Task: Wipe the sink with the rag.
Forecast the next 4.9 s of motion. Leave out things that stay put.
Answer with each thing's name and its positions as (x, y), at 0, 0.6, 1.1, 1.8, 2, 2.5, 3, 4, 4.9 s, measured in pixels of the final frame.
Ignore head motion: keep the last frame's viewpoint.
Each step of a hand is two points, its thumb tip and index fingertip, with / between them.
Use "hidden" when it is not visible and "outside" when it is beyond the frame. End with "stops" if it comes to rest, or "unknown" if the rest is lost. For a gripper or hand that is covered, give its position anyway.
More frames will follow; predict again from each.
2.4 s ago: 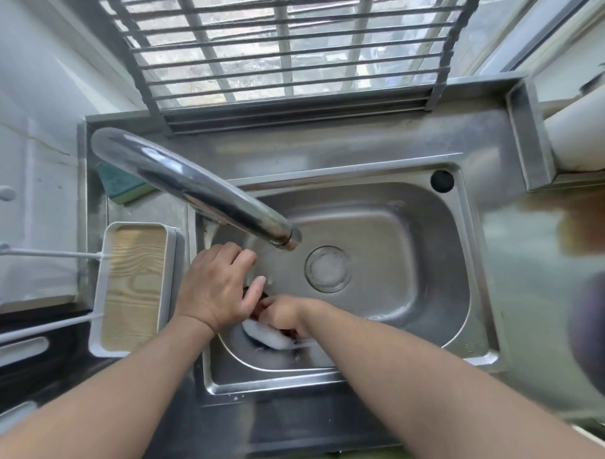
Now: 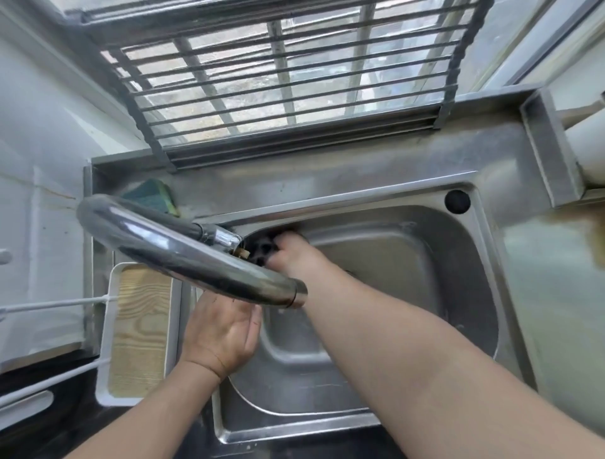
red and gray rag: (264, 248) (347, 240) (322, 285) (282, 357) (328, 323) (351, 297) (345, 301) (323, 275) (325, 283)
left hand: (256, 302)/(257, 285) (257, 310)/(253, 299) (256, 308)/(250, 298) (258, 308)/(251, 294) (276, 303)/(266, 303) (366, 299)/(351, 272) (354, 284)/(312, 260) (320, 262)/(346, 268) (324, 275)/(334, 288)
right hand: (281, 242)/(267, 239) (349, 256)/(344, 261) (427, 317)/(425, 313) (267, 339)/(262, 354) (332, 272)/(300, 295) (337, 278)/(327, 285) (337, 280)/(341, 293) (321, 275)/(307, 282) (322, 280)/(312, 287)

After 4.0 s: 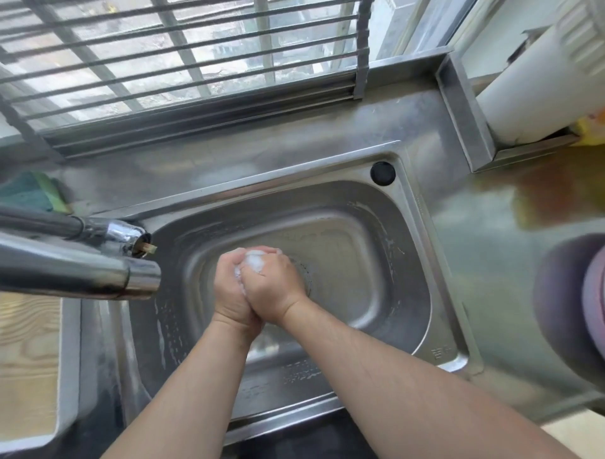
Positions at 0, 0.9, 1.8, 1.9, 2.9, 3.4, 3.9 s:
red and gray rag: (251, 265) (254, 273) (310, 268) (310, 272) (293, 276) (272, 251) (330, 289)
left hand: (247, 251)/(277, 254) (255, 264)/(260, 277) (295, 278)/(290, 257) (300, 267)/(298, 257) (267, 294)/(269, 245) (238, 243)/(235, 265) (298, 243)/(322, 257)
right hand: (247, 264)/(238, 274) (250, 270)/(243, 280) (327, 269)/(304, 239) (327, 262)/(295, 233) (279, 206)/(265, 231) (318, 236)/(301, 225) (309, 250)/(305, 260)

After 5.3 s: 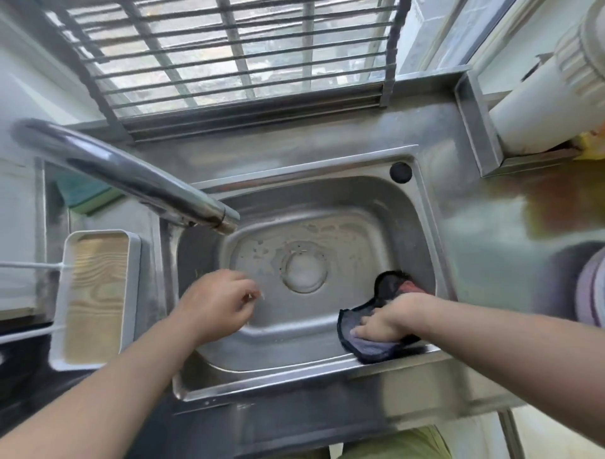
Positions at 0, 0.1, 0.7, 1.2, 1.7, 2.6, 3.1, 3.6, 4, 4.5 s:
red and gray rag: (376, 326) (375, 328) (364, 334) (395, 240) (236, 353) (265, 241) (336, 243) (239, 214) (248, 326) (389, 252)
left hand: (250, 301)/(249, 304) (233, 299)/(234, 301) (210, 286)/(219, 277) (211, 290)/(210, 289) (226, 281)/(205, 297) (221, 282)/(199, 297) (222, 279)/(197, 296) (219, 270)/(219, 257) (216, 274)/(217, 262) (216, 275)/(216, 264)

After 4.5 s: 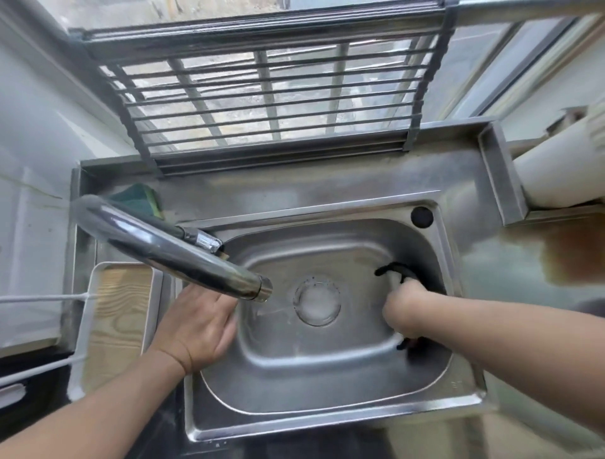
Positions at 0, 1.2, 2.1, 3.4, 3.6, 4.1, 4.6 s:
red and gray rag: (405, 293) (302, 327) (283, 260) (365, 350) (273, 355) (270, 258) (394, 347)
right hand: (402, 333)/(400, 317) (287, 331)/(289, 329) (255, 284)/(256, 269) (355, 355)/(355, 351) (271, 380)/(271, 366) (248, 282)/(243, 274) (386, 310)/(385, 307)

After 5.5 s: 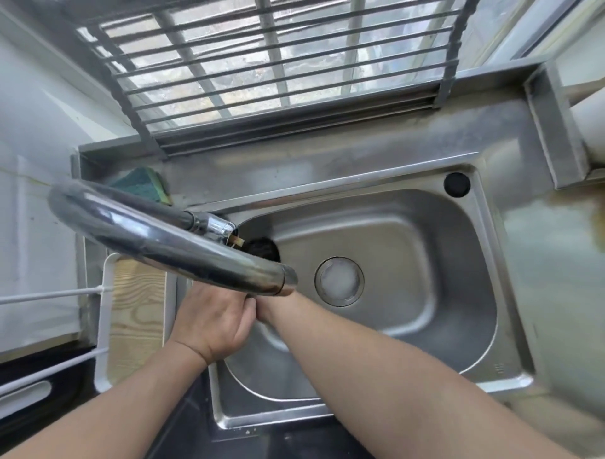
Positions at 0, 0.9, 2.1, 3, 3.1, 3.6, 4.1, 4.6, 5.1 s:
red and gray rag: (260, 254) (332, 381) (493, 318) (588, 365) (541, 349) hidden outside hidden outside
left hand: (253, 299)/(251, 280) (265, 316)/(247, 299) (383, 360)/(374, 342) (555, 342)/(565, 306) (533, 356)/(547, 307) unknown
right hand: (245, 277)/(240, 274) (360, 400)/(329, 385) (518, 370)/(513, 364) outside/(550, 265) outside unknown

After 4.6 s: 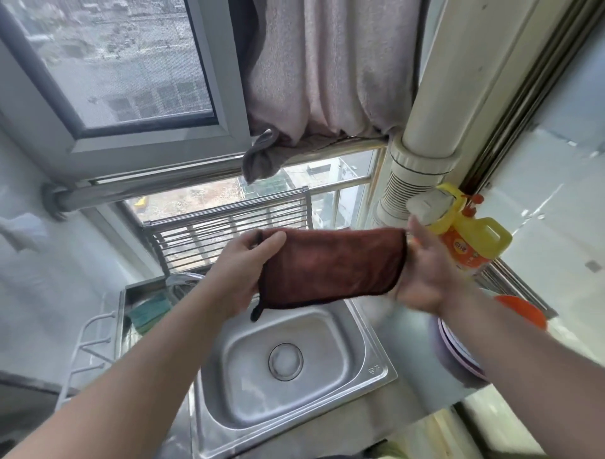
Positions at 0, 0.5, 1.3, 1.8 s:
red and gray rag: (331, 266) (356, 329) (370, 373) (358, 305)
left hand: (284, 238)/(287, 239) (336, 297)/(354, 311) (355, 348)/(360, 344) (344, 307)/(348, 297)
right hand: (396, 217)/(359, 234) (355, 304)/(333, 316) (380, 388)/(367, 377) (361, 295)/(356, 296)

